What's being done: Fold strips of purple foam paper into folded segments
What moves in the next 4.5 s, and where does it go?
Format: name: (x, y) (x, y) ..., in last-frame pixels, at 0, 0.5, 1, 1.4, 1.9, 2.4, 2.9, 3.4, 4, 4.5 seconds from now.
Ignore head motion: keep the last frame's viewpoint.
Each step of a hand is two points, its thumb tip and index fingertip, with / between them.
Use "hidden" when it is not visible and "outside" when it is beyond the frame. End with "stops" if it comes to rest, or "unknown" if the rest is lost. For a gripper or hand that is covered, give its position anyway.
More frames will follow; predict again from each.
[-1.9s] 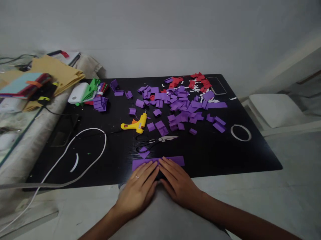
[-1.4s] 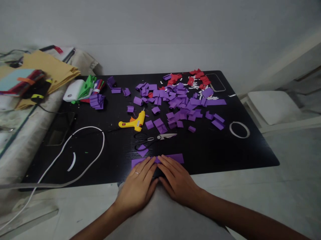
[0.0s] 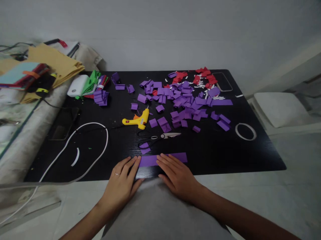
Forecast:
long purple foam strip: (158, 159) (160, 159) (155, 164) (157, 166) (154, 130) (157, 143) (157, 141) (165, 120) (187, 97) (174, 107)
black-handled scissors: (160, 137) (160, 137) (160, 137) (160, 137) (160, 137) (160, 137) (160, 137) (160, 137) (157, 139) (143, 119)
left hand: (142, 175)/(140, 157) (141, 175)/(141, 157) (129, 156)/(129, 147) (129, 133)/(134, 133) (151, 114)/(149, 122) (155, 124)/(153, 135) (156, 124)/(154, 132) (151, 131)/(153, 132) (145, 144)/(145, 142) (136, 133)/(133, 127)
right hand: (160, 174)/(155, 162) (180, 160)/(175, 154) (164, 163)/(155, 157) (167, 164)/(159, 163) (154, 130)/(158, 126) (159, 126)/(161, 127) (158, 129)/(161, 129) (170, 113)/(172, 116) (198, 93)/(199, 98) (185, 102)/(184, 107)

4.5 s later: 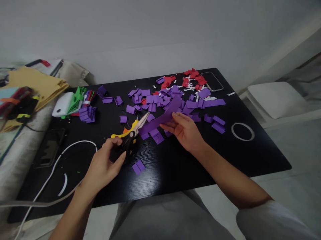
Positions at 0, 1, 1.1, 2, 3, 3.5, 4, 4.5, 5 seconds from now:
long purple foam strip: (161, 119) (160, 123) (160, 123) (160, 124) (176, 108) (158, 155) (148, 162) (149, 168) (147, 163)
black-handled scissors: (132, 134) (141, 139) (141, 139) (141, 138) (157, 158) (152, 156) stops
left hand: (125, 151)/(122, 144) (136, 152)/(131, 154) (135, 152)/(131, 154) (134, 151)/(129, 153) (143, 165)/(142, 163) (131, 135)/(134, 141) (143, 139)/(142, 145) (148, 141)/(146, 147) (145, 139)/(147, 149)
right hand: (171, 113)/(173, 117) (166, 118)/(168, 123) (166, 118)/(168, 123) (165, 118)/(166, 122) (184, 103)/(189, 110) (155, 134)/(159, 137) (146, 150)/(153, 141) (147, 146)/(148, 146) (149, 144)/(155, 137)

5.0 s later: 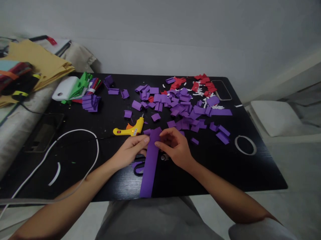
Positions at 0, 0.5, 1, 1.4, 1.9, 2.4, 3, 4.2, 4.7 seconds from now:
long purple foam strip: (150, 163) (145, 167) (144, 172) (143, 172) (142, 172) (144, 170) (141, 164) (135, 173) (135, 171)
left hand: (151, 138)/(151, 149) (154, 142)/(155, 146) (158, 150)/(154, 147) (157, 147)/(154, 146) (159, 148)/(155, 146) (156, 143)/(155, 146) (158, 146)/(155, 146) (154, 143)/(152, 148) (154, 144)/(151, 148)
right hand: (154, 144)/(160, 137) (152, 147)/(159, 141) (153, 146)/(160, 143) (154, 143)/(159, 142) (155, 142)/(159, 141) (155, 140)/(159, 140) (155, 141)/(161, 135) (154, 147)/(154, 141) (154, 148)/(155, 143)

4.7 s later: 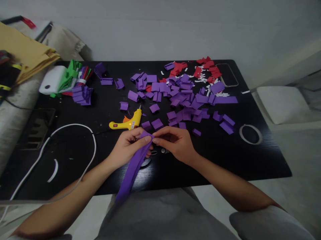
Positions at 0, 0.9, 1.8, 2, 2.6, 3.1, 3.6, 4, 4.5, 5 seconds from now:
long purple foam strip: (133, 167) (131, 167) (130, 168) (131, 168) (134, 169) (139, 158) (141, 158) (140, 157) (140, 151) (139, 151)
left hand: (152, 138)/(150, 142) (152, 142)/(149, 144) (152, 140)/(148, 143) (152, 140)/(149, 143) (154, 138)/(152, 145) (154, 140)/(147, 145) (156, 142)/(150, 148) (156, 143)/(148, 148) (155, 141)/(153, 147) (155, 143)/(150, 149)
right hand: (152, 142)/(153, 137) (151, 144)/(153, 141) (151, 143)/(153, 140) (152, 141)/(154, 141) (152, 138)/(156, 140) (161, 126)/(164, 129) (154, 132)/(157, 137) (154, 132)/(156, 135) (156, 128)/(159, 133) (156, 129)/(158, 133)

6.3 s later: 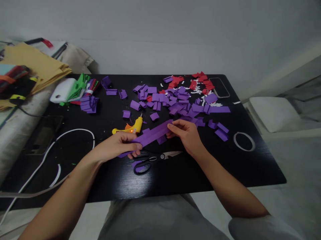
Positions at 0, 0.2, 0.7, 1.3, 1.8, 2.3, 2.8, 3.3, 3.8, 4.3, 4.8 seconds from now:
long purple foam strip: (148, 138) (151, 132) (148, 125) (160, 154) (165, 160) (167, 161) (163, 169) (169, 165) stops
left hand: (144, 147)/(140, 151) (139, 138)/(144, 138) (135, 130)/(133, 126) (137, 140)/(140, 144) (145, 140)/(147, 138) (149, 142)/(148, 138) (149, 144)/(152, 138) (154, 148)/(152, 142) (152, 146)/(154, 143) stops
right hand: (166, 124)/(169, 127) (171, 120)/(172, 123) (171, 120)/(173, 122) (162, 150)/(149, 152) (148, 155)/(148, 157) (149, 149)/(149, 150) (152, 145)/(153, 145) (153, 143)/(154, 145) stops

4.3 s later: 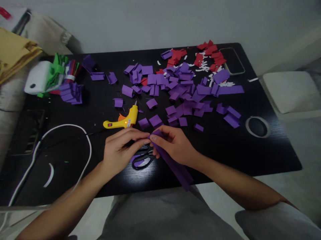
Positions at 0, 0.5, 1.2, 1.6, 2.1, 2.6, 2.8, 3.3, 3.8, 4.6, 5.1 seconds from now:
long purple foam strip: (171, 160) (171, 160) (171, 160) (171, 160) (172, 160) (171, 162) (171, 164) (169, 162) (167, 169) (144, 164) (137, 158)
left hand: (148, 140)/(150, 137) (148, 140)/(151, 136) (148, 140)/(150, 136) (148, 140)/(150, 136) (145, 140)/(149, 138) (145, 135)/(148, 132) (147, 137)/(147, 139) (144, 132)/(144, 138) (147, 134)/(145, 141) (152, 138)/(150, 140) (147, 140)/(151, 130)
right hand: (147, 138)/(151, 140) (149, 136)/(151, 141) (149, 136)/(151, 141) (149, 137)/(150, 141) (148, 139)/(152, 142) (148, 136)/(153, 140) (146, 139)/(153, 141) (146, 139)/(147, 144) (145, 140)/(150, 142) (151, 132)/(156, 128) (152, 131)/(154, 131)

